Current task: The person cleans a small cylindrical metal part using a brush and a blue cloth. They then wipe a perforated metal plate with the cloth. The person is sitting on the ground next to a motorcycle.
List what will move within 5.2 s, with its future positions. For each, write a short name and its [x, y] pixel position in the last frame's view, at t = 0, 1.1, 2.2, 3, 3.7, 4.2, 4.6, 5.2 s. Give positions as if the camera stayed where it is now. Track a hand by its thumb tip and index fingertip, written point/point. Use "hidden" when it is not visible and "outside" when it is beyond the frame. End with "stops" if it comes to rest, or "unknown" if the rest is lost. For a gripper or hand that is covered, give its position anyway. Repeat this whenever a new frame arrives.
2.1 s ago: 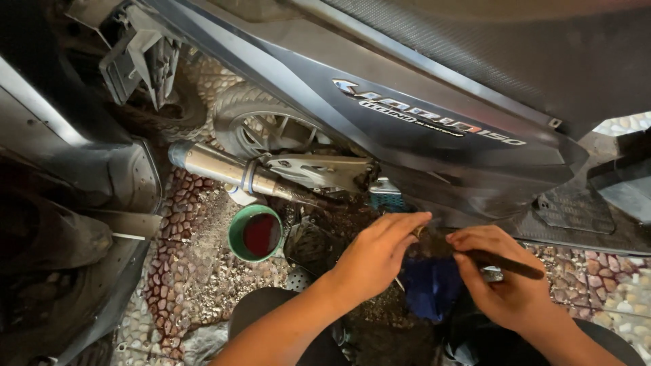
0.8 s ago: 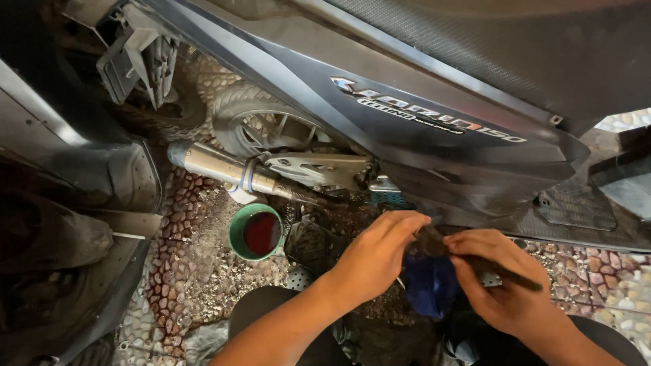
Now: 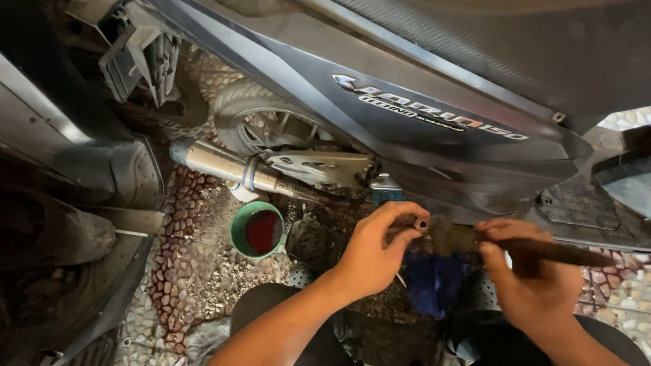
small brass-colored cylindrical roller: [421, 225] [422, 221] [423, 227] [422, 224] [411, 228] [408, 215] [422, 233] [420, 222]
paintbrush with dark handle: [519, 247] [521, 225] [527, 273] [539, 276] [498, 278] [535, 269] [521, 271] [540, 273]
left hand: [415, 233]/[423, 215] [420, 230]/[424, 215] [418, 231]/[426, 220] [419, 229]/[426, 217] [414, 234]/[426, 221] [407, 221]/[414, 209] [423, 240]/[427, 223] [416, 228]/[429, 213]
right hand: [480, 252]/[489, 240] [519, 216]/[508, 216] [497, 255]/[500, 251] [510, 253]/[517, 250] [470, 271]/[473, 255] [504, 251]/[507, 246] [492, 259]/[497, 247] [506, 251]/[511, 248]

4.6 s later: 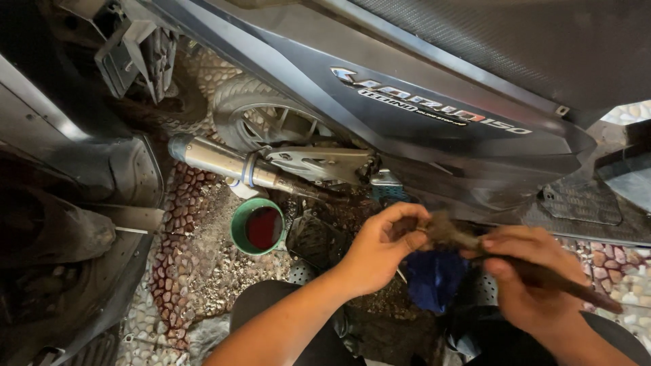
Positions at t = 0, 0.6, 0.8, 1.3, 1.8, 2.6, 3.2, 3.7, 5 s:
small brass-colored cylindrical roller: [422, 228] [419, 218] [425, 220] [424, 223] [427, 234] [423, 228] [421, 220] [422, 219] [406, 208]
paintbrush with dark handle: [522, 266] [541, 268] [544, 273] [527, 267] [537, 278] [536, 254] [526, 246] [526, 256] [437, 240]
left hand: [423, 235]/[427, 218] [416, 223]/[428, 208] [421, 228]/[426, 214] [421, 229]/[425, 214] [423, 245]/[431, 222] [421, 236]/[427, 215] [422, 236]/[426, 210] [415, 226]/[424, 209] [406, 217]/[408, 200]
right hand: [493, 254]/[498, 242] [507, 246]/[512, 242] [513, 254]/[516, 245] [490, 254]/[491, 249] [504, 263]/[510, 250] [498, 235]/[504, 231] [498, 241]/[494, 230] [490, 248]/[488, 241] [429, 254]/[437, 234]

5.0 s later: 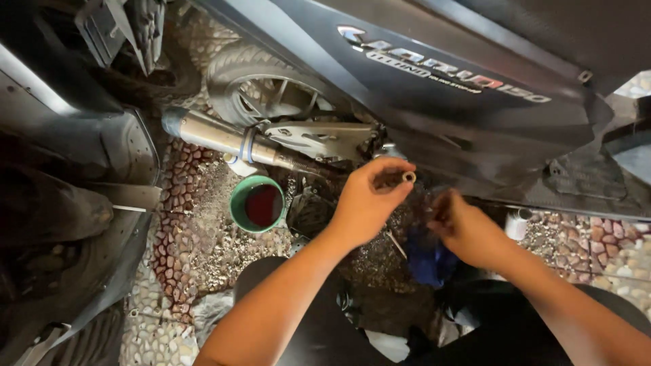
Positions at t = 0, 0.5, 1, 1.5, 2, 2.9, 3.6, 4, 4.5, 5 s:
small brass-colored cylindrical roller: [409, 177] [362, 187] [359, 200] [367, 201] [393, 202] [425, 220] hidden hidden hidden hidden
blue cloth: [431, 258] [431, 258] [431, 258] [407, 238] [382, 232] hidden hidden hidden hidden hidden
left hand: [409, 186]/[411, 169] [368, 194]/[366, 184] [360, 207]/[362, 200] [367, 210]/[369, 200] [388, 216]/[396, 194] [418, 234]/[422, 187] [418, 228]/[427, 205] [413, 232]/[424, 220] [421, 239]/[427, 220] [415, 232]/[428, 219]
right hand: [431, 226]/[439, 205] [400, 231]/[406, 228] [401, 247]/[414, 234] [434, 244]/[441, 247] [453, 205]/[439, 203] [442, 225]/[429, 212] [445, 221]/[434, 215] [441, 233]/[442, 228] [444, 226]/[446, 221] [439, 236]/[442, 232]

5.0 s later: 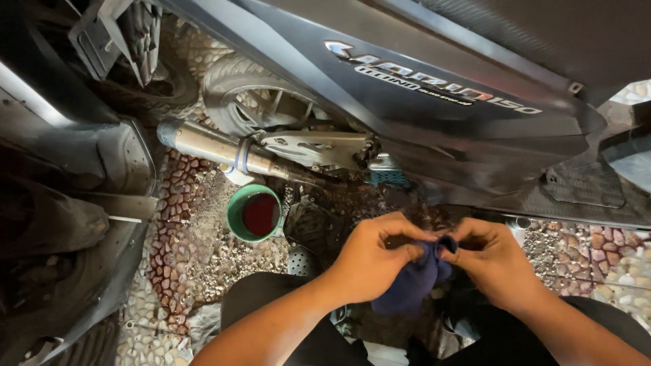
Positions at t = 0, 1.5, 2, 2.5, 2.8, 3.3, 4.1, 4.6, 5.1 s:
small brass-colored cylindrical roller: hidden [437, 236] [433, 236] [432, 235] [431, 235] [426, 228] [433, 235] [437, 239] [437, 239]
blue cloth: [415, 274] [426, 259] [423, 261] [421, 264] [421, 265] [420, 252] [421, 252] [430, 258] [423, 264]
left hand: [420, 252]/[433, 239] [435, 248]/[435, 223] [429, 248]/[432, 226] [433, 256]/[434, 230] [432, 252]/[433, 227] [422, 233]/[428, 219] [421, 243]/[432, 224] [433, 253]/[439, 232] [430, 250]/[435, 228]
right hand: [444, 254]/[447, 250] [444, 235]/[431, 228] [445, 234]/[434, 230] [443, 240]/[427, 231] [446, 233]/[431, 227] [463, 218]/[435, 222] [444, 240]/[433, 229] [448, 241]/[438, 235] [448, 247]/[434, 231]

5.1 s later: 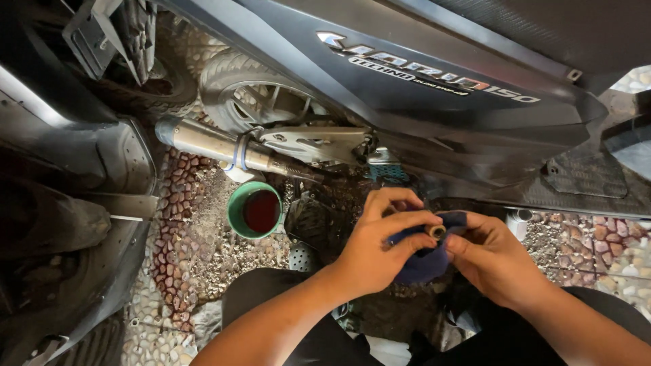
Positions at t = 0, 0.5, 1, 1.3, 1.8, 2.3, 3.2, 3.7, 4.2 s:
small brass-colored cylindrical roller: [437, 232] [428, 232] [423, 228] [424, 230] [428, 231] [421, 215] [426, 220] stops
blue cloth: [424, 258] [428, 255] [432, 250] [442, 252] [425, 253] [432, 245] [434, 259] [440, 263] [439, 265]
left hand: [430, 243]/[435, 221] [426, 245]/[424, 223] [424, 240]/[422, 218] [425, 245]/[426, 223] [422, 241]/[431, 222] [419, 226]/[426, 206] [419, 231]/[425, 207] [420, 234]/[428, 211] [424, 229]/[430, 211]
right hand: [449, 240]/[435, 225] [447, 238]/[442, 221] [457, 251]/[449, 235] [471, 221]/[453, 210] [445, 240]/[442, 215] [453, 233]/[446, 214] [441, 237]/[438, 225] [441, 241]/[432, 238] [452, 228]/[442, 231]

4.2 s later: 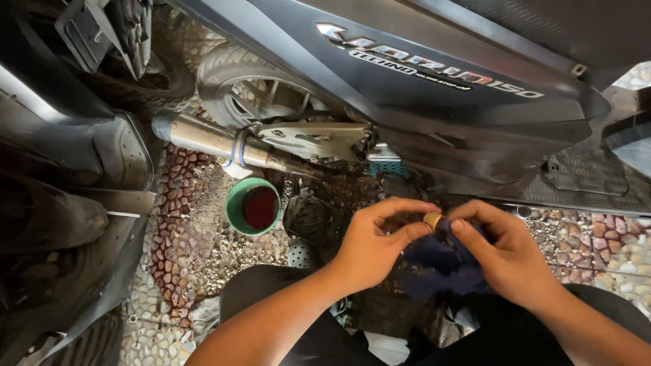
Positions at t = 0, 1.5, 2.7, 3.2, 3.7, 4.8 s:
small brass-colored cylindrical roller: [432, 220] [435, 219] [437, 229] [436, 246] [441, 243] [448, 235]
blue cloth: [442, 264] [475, 248] [451, 261] [436, 269] [426, 257] [444, 252]
left hand: [429, 229]/[435, 210] [421, 227]/[426, 218] [423, 231]/[427, 222] [415, 241]/[426, 229] [428, 248]/[420, 230] [425, 240]/[435, 205]
right hand: [457, 227]/[447, 230] [452, 231]/[454, 218] [451, 240]/[450, 221] [426, 258]/[426, 241] [427, 256]/[442, 245] [441, 249]/[452, 223]

